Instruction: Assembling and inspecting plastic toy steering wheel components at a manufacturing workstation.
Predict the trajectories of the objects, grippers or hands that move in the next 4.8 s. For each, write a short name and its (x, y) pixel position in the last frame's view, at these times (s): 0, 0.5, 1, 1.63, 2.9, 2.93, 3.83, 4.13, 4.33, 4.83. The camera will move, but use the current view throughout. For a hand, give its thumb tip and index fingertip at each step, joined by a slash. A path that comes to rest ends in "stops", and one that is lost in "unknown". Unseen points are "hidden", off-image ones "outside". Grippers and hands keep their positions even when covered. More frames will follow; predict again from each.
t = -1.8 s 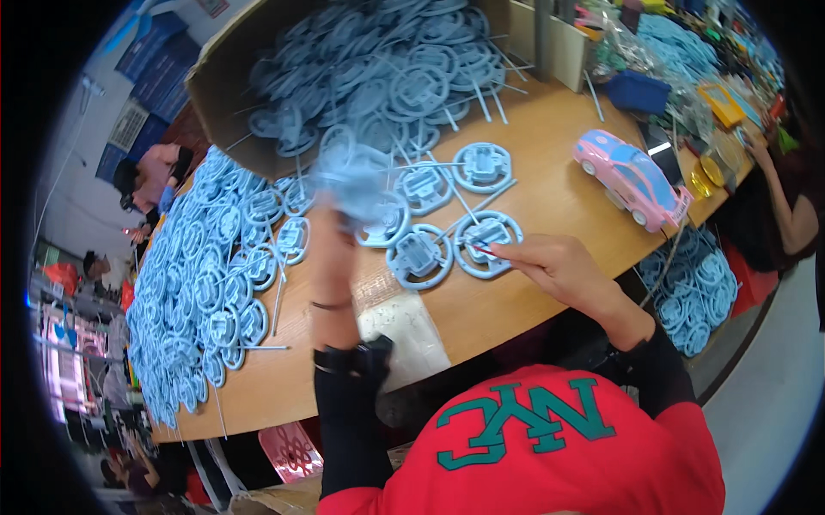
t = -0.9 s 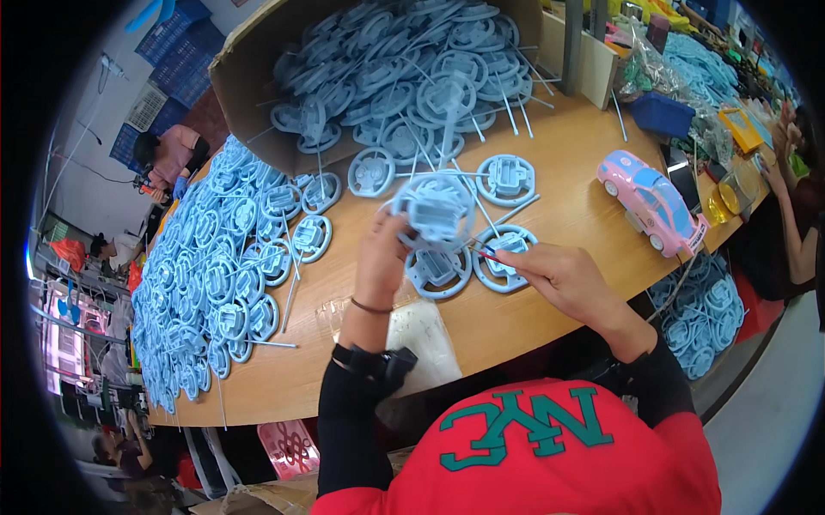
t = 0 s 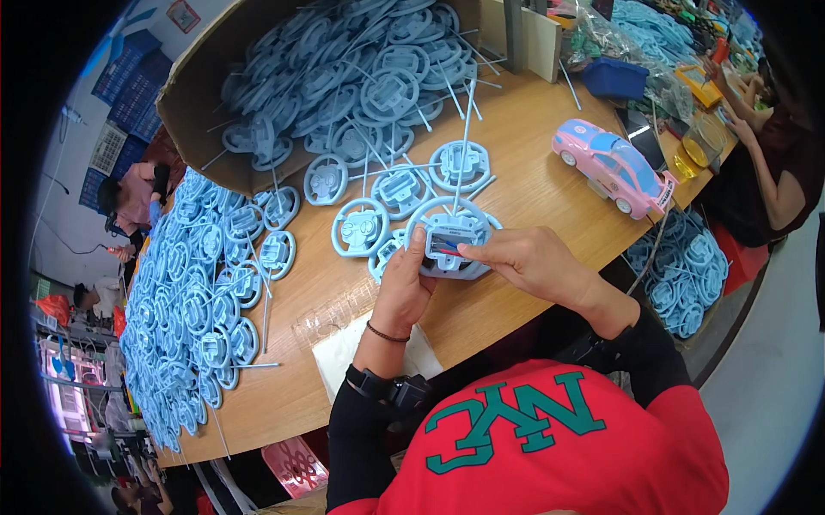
red and blue test probe wires: (451, 250) (466, 242) (471, 243) (448, 250) (465, 240) (466, 241) (434, 243) (442, 246) stops
light blue toy steering wheel: (450, 237) (201, 197) hidden hidden hidden hidden hidden hidden hidden hidden
light blue toy steering wheel: (360, 228) (360, 228) (359, 223) (419, 237) (203, 194) (164, 200) hidden hidden hidden hidden
light blue toy steering wheel: (325, 179) (325, 179) (325, 179) (325, 179) (325, 179) (325, 179) (389, 224) (438, 235) stops
left hand: (415, 228)/(444, 226) (198, 232)/(210, 204) (387, 221)/(362, 217) (389, 223)/(403, 216) (202, 248)/(227, 197) (158, 265)/(185, 199) (352, 220)/(366, 210) (403, 224)/(420, 216) (405, 226)/(419, 218) (408, 226)/(425, 223)
right hand: (487, 263)/(465, 251) (497, 256)/(473, 243) (501, 255)/(483, 240) (488, 262)/(460, 249) (493, 254)/(472, 241) (496, 250)/(475, 237) (477, 255)/(448, 242) (481, 257)/(456, 245) (481, 260)/(459, 251) (486, 261)/(461, 251)

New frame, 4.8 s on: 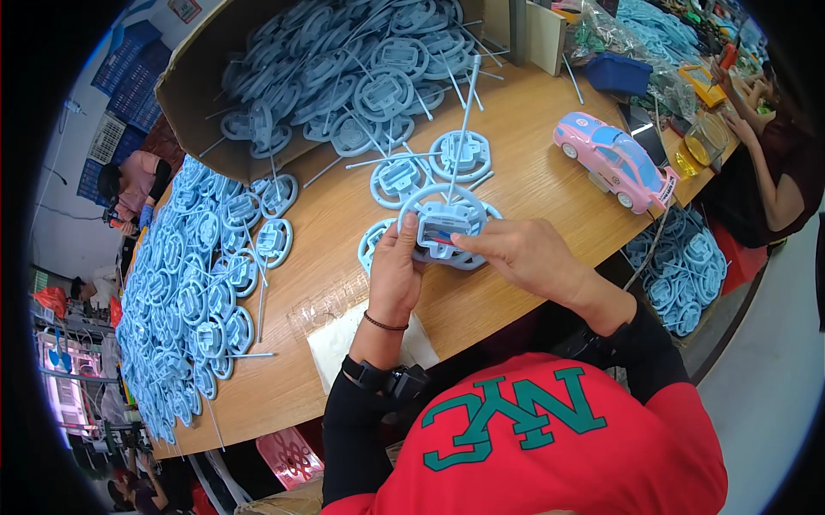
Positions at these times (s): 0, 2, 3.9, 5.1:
red and blue test probe wires: (443, 238) (478, 204) (448, 241) (470, 228)
light blue toy steering wheel: (376, 247) (376, 247) (448, 228) hidden
light blue toy steering wheel: (473, 241) (473, 241) (473, 241) (412, 243)
left hand: (408, 214)/(424, 212) (261, 193)/(248, 165) (412, 215)/(443, 217) (403, 230)/(409, 217)
right hand: (486, 251)/(461, 240) (509, 222)/(491, 203) (486, 253)/(463, 243) (493, 245)/(474, 223)

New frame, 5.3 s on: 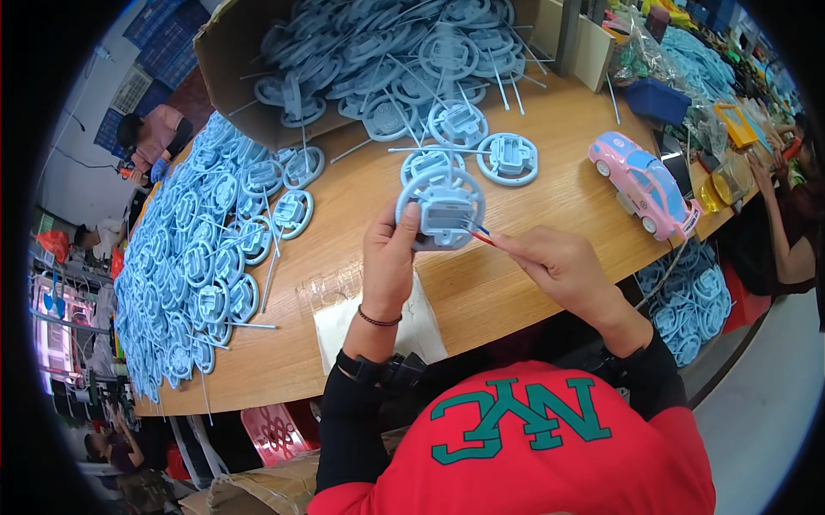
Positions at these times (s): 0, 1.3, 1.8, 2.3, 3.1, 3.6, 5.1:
red and blue test probe wires: (485, 237) (512, 217) (556, 199) (554, 192) (504, 229) (491, 235) (513, 218)
light blue toy steering wheel: (441, 209) (168, 147) hidden hidden hidden hidden hidden
light blue toy steering wheel: (508, 158) (508, 158) (513, 158) (547, 238) (484, 212) (492, 220) (152, 184)
left hand: (410, 205)/(423, 191) (193, 187)/(225, 138) (517, 182)/(494, 139) (504, 257)/(523, 243) (450, 202)/(461, 195) (459, 212)/(469, 203) (301, 156)/(304, 141)
right hand: (518, 256)/(497, 235) (538, 237)/(519, 219) (571, 218)/(561, 199) (565, 209)/(559, 189) (540, 244)/(517, 228) (522, 254)/(503, 239) (536, 239)/(522, 220)

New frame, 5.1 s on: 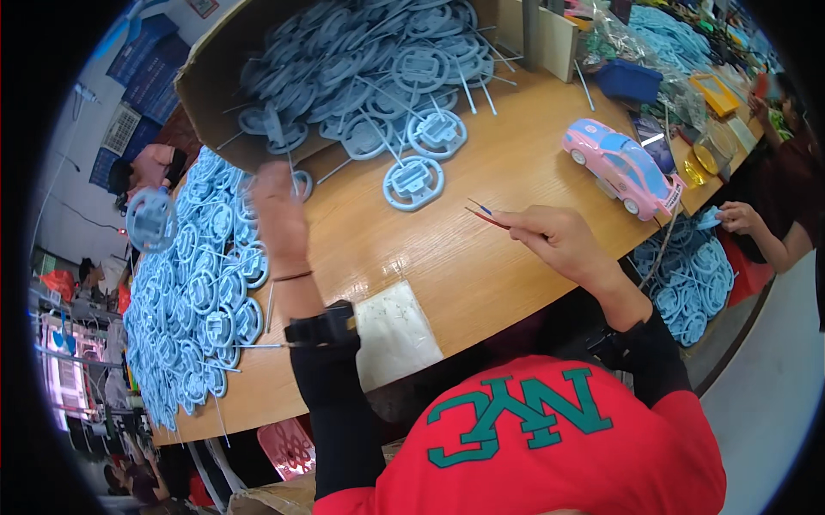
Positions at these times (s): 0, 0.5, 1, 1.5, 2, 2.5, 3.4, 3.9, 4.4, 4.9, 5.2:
red and blue test probe wires: (489, 216) (488, 224) (462, 245) (465, 249) (461, 250) (456, 245) (488, 227) (454, 236) (471, 270) (497, 259) (501, 260)
light blue toy steering wheel: (414, 183) (412, 186) (443, 233) (460, 234) (456, 235) (451, 232) hidden hidden hidden hidden hidden
light blue toy steering wheel: (367, 135) (367, 135) (367, 135) (367, 135) (367, 135) (367, 135) (347, 160) (436, 207) (245, 60) outside outside
left hand: (286, 182)/(288, 167) (402, 190)/(385, 196) (425, 230)/(419, 222) (432, 231)/(434, 225) (426, 226)/(450, 226) (422, 221)/(443, 220) (344, 176)/(340, 164) (390, 216)/(394, 204) (201, 77)/(219, 68) outside outside
right hand: (514, 234)/(497, 218) (514, 240)/(499, 224) (495, 254)/(474, 245) (497, 257)/(477, 249) (495, 260)/(473, 251) (487, 258)/(468, 248) (512, 243)/(497, 228) (485, 245)/(459, 234) (490, 282)/(477, 276) (512, 276)/(493, 262) (517, 275)/(495, 262)

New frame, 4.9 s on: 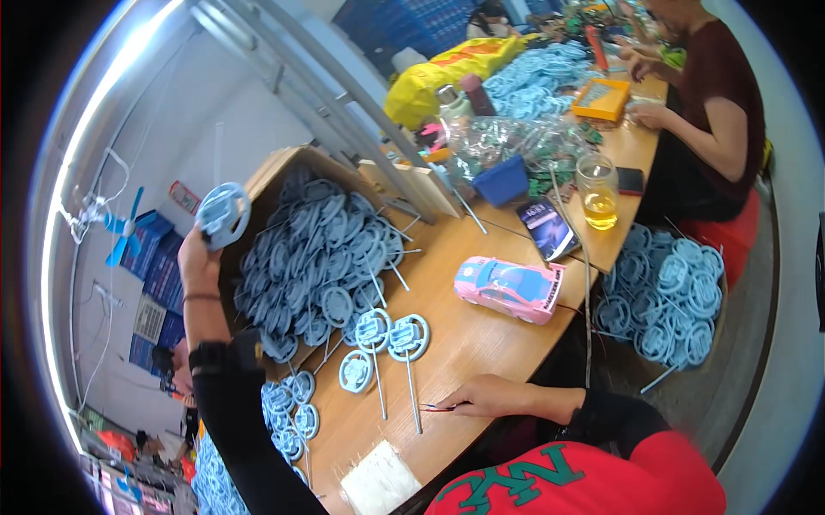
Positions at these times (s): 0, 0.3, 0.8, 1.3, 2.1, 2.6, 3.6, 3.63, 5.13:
red and blue test probe wires: (438, 408) (438, 409) (429, 417) (433, 407) (409, 403) (399, 402) (401, 406) (404, 405) (409, 399)
light blue toy steering wheel: (223, 215) (226, 207) (259, 198) (359, 383) (367, 404) (376, 403) (352, 406) (330, 405) hidden
light blue toy steering wheel: (357, 371) (357, 371) (357, 371) (357, 371) (357, 371) (357, 371) (357, 371) (357, 371) (391, 393)
left hand: (194, 224)/(203, 219) (198, 212)/(205, 210) (228, 200)/(236, 198) (324, 374)/(333, 365) (370, 397)/(372, 387) (377, 397)/(383, 387) (331, 400)/(346, 386) (314, 400)/(327, 384) (375, 391)/(384, 382)
right hand: (454, 416)/(437, 411) (455, 416)/(435, 412) (454, 421)/(431, 417) (454, 414)/(440, 411) (436, 407)/(421, 403) (422, 403)/(406, 403) (426, 410)/(406, 406) (429, 409)/(407, 405) (434, 399)/(418, 398)

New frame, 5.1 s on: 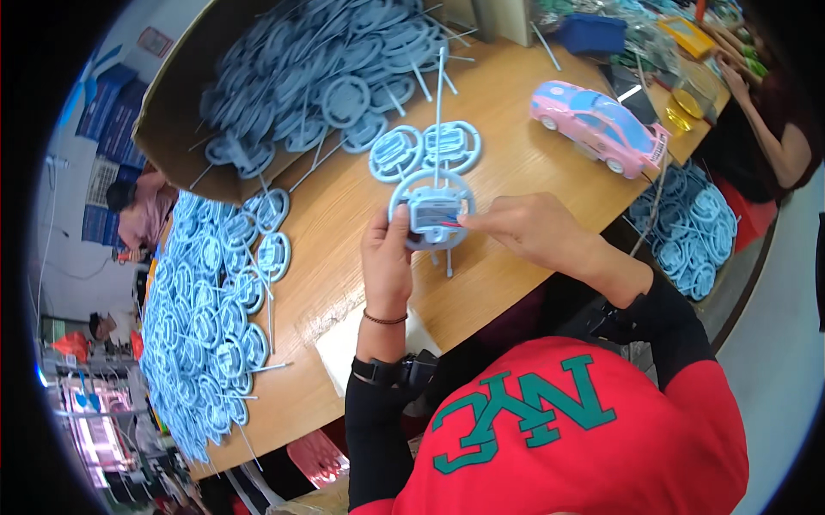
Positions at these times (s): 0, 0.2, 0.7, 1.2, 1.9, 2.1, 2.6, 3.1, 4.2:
red and blue test probe wires: (452, 223) (439, 228) (438, 225) (433, 228) (471, 223) (475, 221) (472, 225) (430, 228) (412, 227)
light blue toy steering wheel: (396, 153) (396, 153) (396, 153) (396, 153) (396, 153) (396, 152) (326, 227) (410, 207) (402, 214)
left hand: (397, 207)/(408, 197) (397, 208)/(409, 198) (393, 211)/(414, 201) (389, 208)/(421, 201) (368, 162)/(352, 143) (406, 173)/(392, 125) (330, 215)/(313, 210) (380, 206)/(389, 201) (372, 213)/(384, 203)
right hand: (490, 227)/(466, 223) (480, 232)/(452, 224) (472, 235)/(452, 227) (465, 237)/(444, 230) (495, 240)/(476, 222) (495, 237)/(482, 224) (493, 242)/(478, 226) (465, 236)/(443, 226) (450, 232)/(423, 223)

